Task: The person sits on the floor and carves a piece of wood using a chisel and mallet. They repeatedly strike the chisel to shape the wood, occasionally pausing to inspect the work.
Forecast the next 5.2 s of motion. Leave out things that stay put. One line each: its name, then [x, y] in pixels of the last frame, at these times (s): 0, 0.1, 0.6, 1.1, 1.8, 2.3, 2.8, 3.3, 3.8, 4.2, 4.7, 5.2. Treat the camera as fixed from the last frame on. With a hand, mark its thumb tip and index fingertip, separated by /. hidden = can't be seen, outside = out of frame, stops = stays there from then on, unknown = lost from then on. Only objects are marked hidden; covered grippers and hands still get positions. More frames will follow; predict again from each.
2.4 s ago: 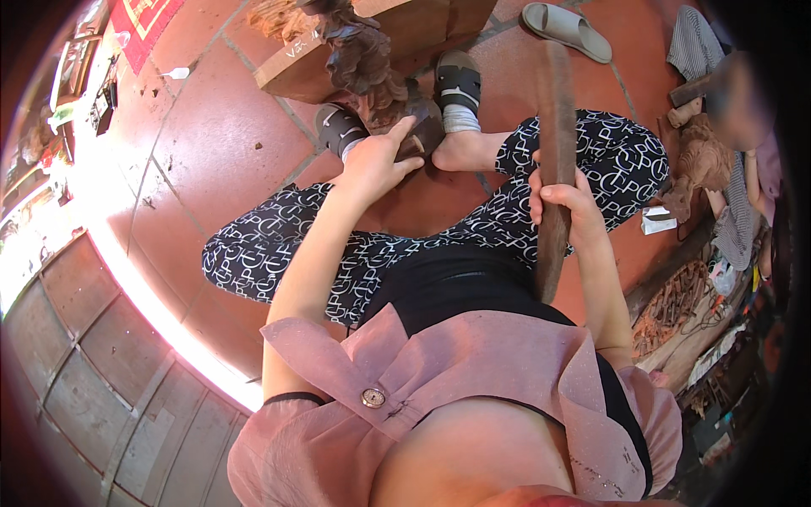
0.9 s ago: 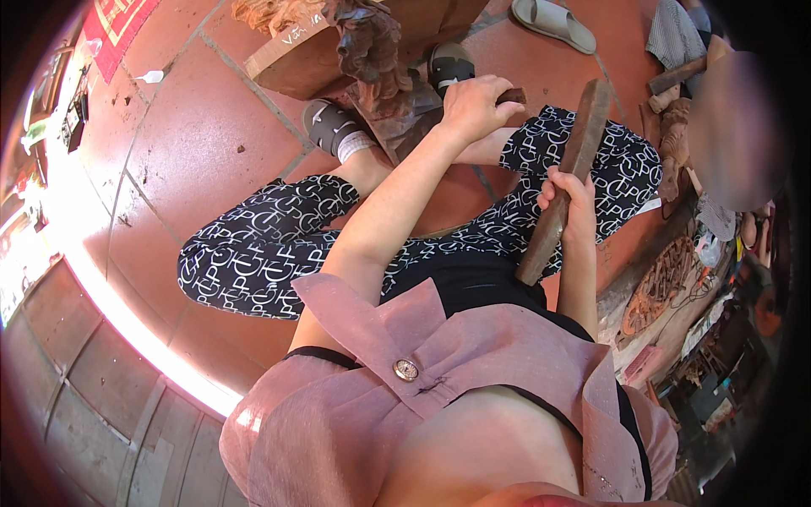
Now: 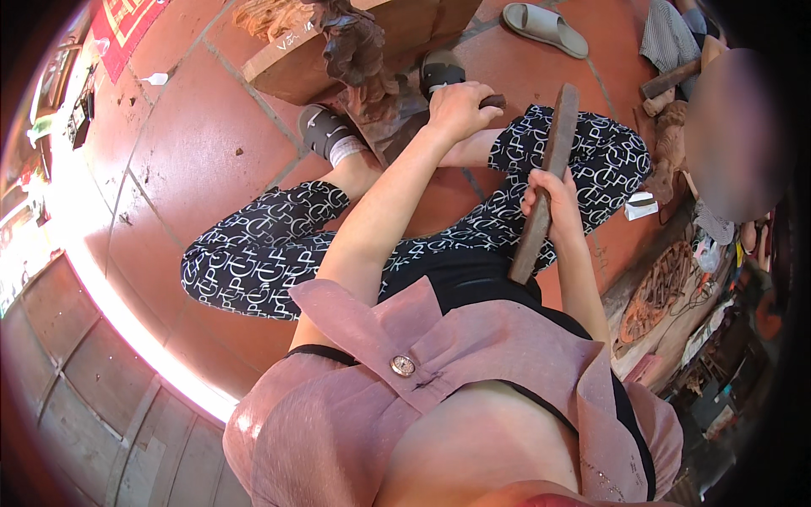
long wooden mallet bar: [549, 181] [533, 187] [537, 189] [550, 194] [527, 148] [535, 186] [521, 169] [525, 182] [531, 155] [537, 176] [584, 170] [559, 177]
wooden-handled chisel: [459, 108] [455, 109] [455, 109] [467, 126] [449, 143] [433, 158] [427, 159] [442, 162] [432, 154] [440, 155] [476, 162] [361, 169]
left hand: [497, 114]/[489, 100] [495, 114]/[488, 101] [494, 115]/[488, 102] [503, 142]/[505, 123] [482, 163]/[479, 150] [464, 169]/[448, 162] [451, 174]/[439, 167] [458, 172]/[457, 167] [453, 166]/[446, 161] [459, 166]/[456, 158] [513, 170]/[511, 156] [411, 167]/[400, 116]
right hand: [529, 179]/[537, 162] [523, 185]/[529, 165] [522, 188]/[525, 167] [534, 201]/[535, 175] [556, 146]/[554, 127] [556, 161]/[557, 149] [546, 157]/[541, 144] [546, 163]/[542, 152] [555, 149]/[552, 137] [555, 148]/[551, 139] [563, 199]/[566, 167] [548, 187]/[541, 163]

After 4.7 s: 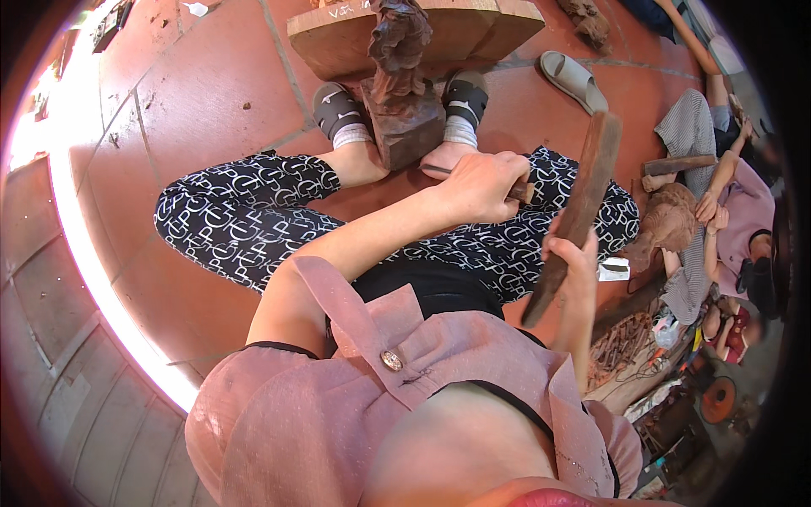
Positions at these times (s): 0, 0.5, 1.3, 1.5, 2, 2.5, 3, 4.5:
long wooden mallet bar: [578, 218] [551, 220] [537, 217] [536, 217] [543, 212] [536, 196] [531, 208] [523, 213]
wooden-handled chisel: [479, 181] [365, 156] [500, 168] [507, 124] [484, 119] [483, 117] [481, 119] [468, 115]
left hand: [511, 200]/[514, 186] [414, 169]/[420, 117] [529, 174]/[539, 161] [528, 143]/[539, 132] [510, 130]/[508, 120] [509, 125]/[505, 117] [508, 130]/[504, 121] [498, 139]/[489, 122]
right hand: [552, 239]/[561, 211] [538, 225]/[537, 203] [524, 215]/[524, 192] [525, 215]/[527, 191] [527, 212]/[534, 198] [517, 205]/[538, 175] [516, 216]/[537, 184] [508, 211]/[519, 189]

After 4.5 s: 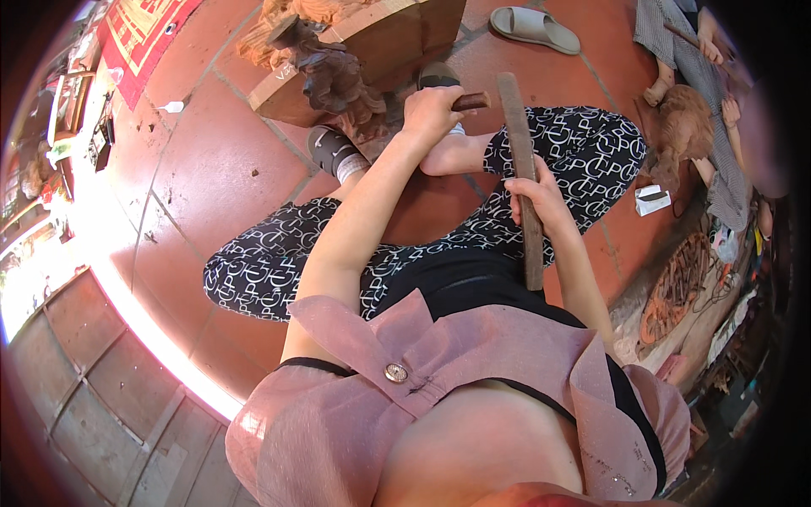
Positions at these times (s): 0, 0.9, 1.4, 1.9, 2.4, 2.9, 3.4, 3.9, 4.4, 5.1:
long wooden mallet bar: [525, 177] [555, 149] [542, 143] [548, 140] [532, 155] [526, 169] [556, 159] [531, 172] [547, 172] [549, 152]
wooden-handled chisel: [440, 108] [437, 92] [436, 88] [440, 87] [441, 95] [442, 98] [443, 100] [441, 103] [448, 113] [433, 168]
left hand: [476, 117]/[461, 105] [482, 81]/[460, 79] [476, 78]/[459, 73] [478, 76]/[459, 74] [480, 87]/[461, 83] [482, 94]/[465, 86] [486, 96]/[462, 93] [488, 103]/[465, 99] [487, 119]/[465, 110] [448, 174]/[450, 162]
right hand: [507, 182]/[514, 156] [532, 155]/[541, 136] [516, 147]/[529, 130] [519, 149]/[532, 127] [508, 169]/[520, 145] [506, 182]/[515, 160] [527, 172]/[539, 146] [512, 185]/[524, 157] [520, 197]/[535, 161] [550, 184]/[557, 154]

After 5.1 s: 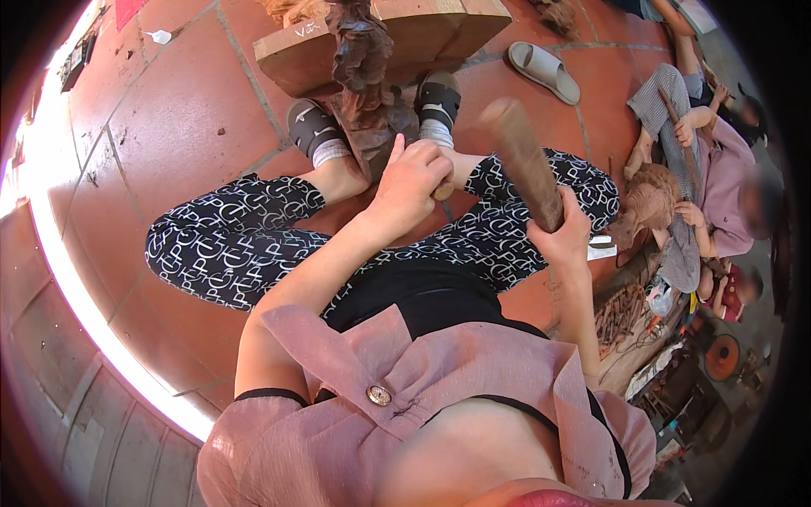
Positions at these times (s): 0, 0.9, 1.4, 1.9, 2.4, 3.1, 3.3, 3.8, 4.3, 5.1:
long wooden mallet bar: [539, 190] [507, 181] [502, 205] [500, 209] [515, 202] [540, 205] [517, 202] [523, 206] [514, 208] [516, 208]
wooden-handled chisel: [424, 175] [410, 175] [401, 175] [402, 175] [426, 147] [454, 115] [455, 117] [454, 119] [450, 115] [440, 162]
left hand: [437, 185]/[444, 174] [434, 167]/[427, 161] [424, 178]/[416, 172] [422, 180]/[416, 173] [472, 173]/[469, 167] [481, 119]/[488, 114] [477, 117]/[482, 111] [477, 124]/[482, 118] [470, 120]/[479, 113] [452, 169]/[467, 164]
right hand: [532, 219]/[546, 194] [529, 184]/[530, 171] [518, 188]/[518, 176] [518, 192]/[516, 183] [539, 204]/[539, 186] [520, 212]/[529, 186] [499, 212]/[510, 184] [497, 217]/[511, 190] [494, 218]/[503, 190] [494, 224]/[505, 194]

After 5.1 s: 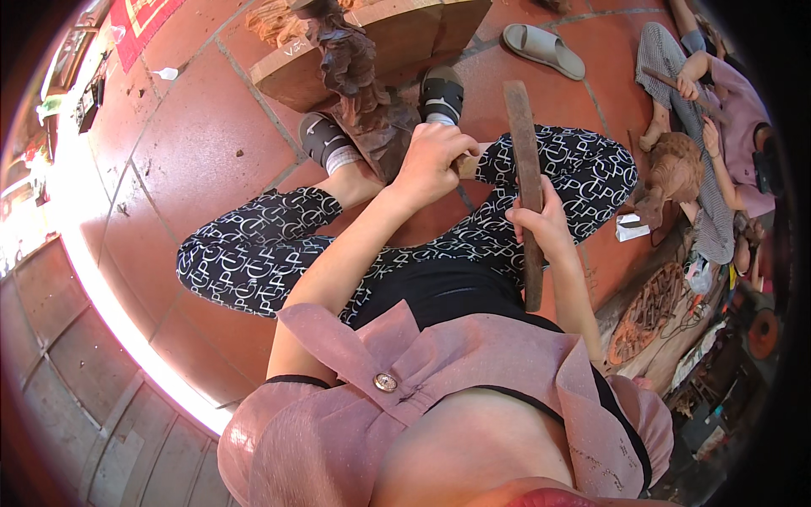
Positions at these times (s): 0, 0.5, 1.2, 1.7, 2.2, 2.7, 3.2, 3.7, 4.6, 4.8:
long wooden mallet bar: [530, 193] [507, 194] [553, 185] [540, 166] [536, 184] [549, 179] [549, 155] [557, 162] [542, 155] [548, 156]
wooden-handled chisel: [446, 156] [452, 131] [459, 101] [456, 94] [462, 104] [453, 92] stops
left hand: [459, 161]/[472, 153] [442, 174]/[447, 154] [489, 100]/[482, 96] [485, 89]/[474, 84] [513, 109]/[488, 92] [498, 85]/[469, 85] [491, 80]/[469, 79] [492, 87]/[467, 87] [487, 83]/[462, 87] [487, 82]/[464, 82]
right hand: [509, 212]/[518, 180] [527, 220]/[530, 180] [534, 195]/[540, 171] [517, 173]/[531, 149] [514, 188]/[524, 170] [525, 188]/[538, 169] [524, 157]/[540, 132] [533, 168]/[547, 151] [515, 172]/[529, 141] [523, 166]/[538, 136]

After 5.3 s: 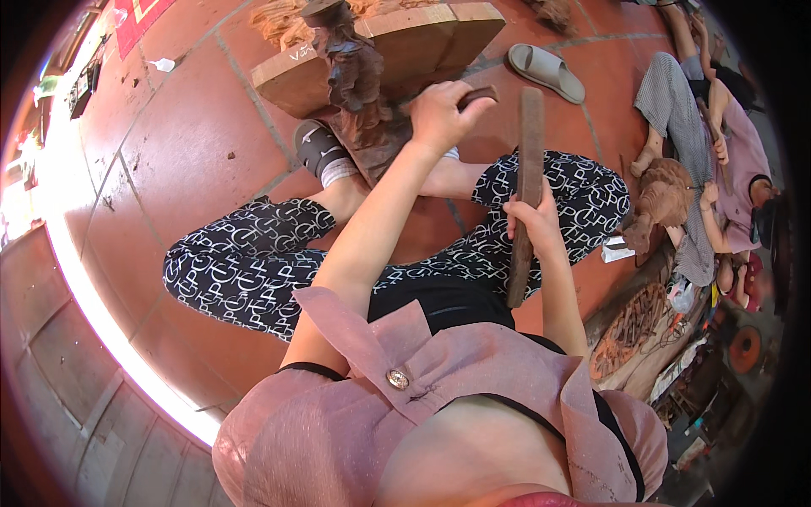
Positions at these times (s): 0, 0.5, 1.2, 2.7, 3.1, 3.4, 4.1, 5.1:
long wooden mallet bar: [528, 194] [563, 202] [554, 187] [554, 189] [550, 190] [541, 192] [524, 201] [527, 200]
wooden-handled chisel: [449, 104] [451, 112] [451, 116] [453, 119] [446, 113] [447, 115] [444, 123] [463, 114]
left hand: [494, 105]/[473, 97] [498, 110]/[472, 105] [494, 116]/[467, 110] [497, 123]/[473, 116] [488, 110]/[464, 109] [491, 117]/[465, 112] [489, 125]/[461, 119] [502, 121]/[489, 103]
right hand: [508, 203]/[518, 177] [537, 218]/[551, 193] [525, 209]/[541, 184] [524, 206]/[542, 181] [519, 211]/[539, 183] [507, 218]/[529, 184] [508, 218]/[524, 186] [505, 215]/[517, 188]

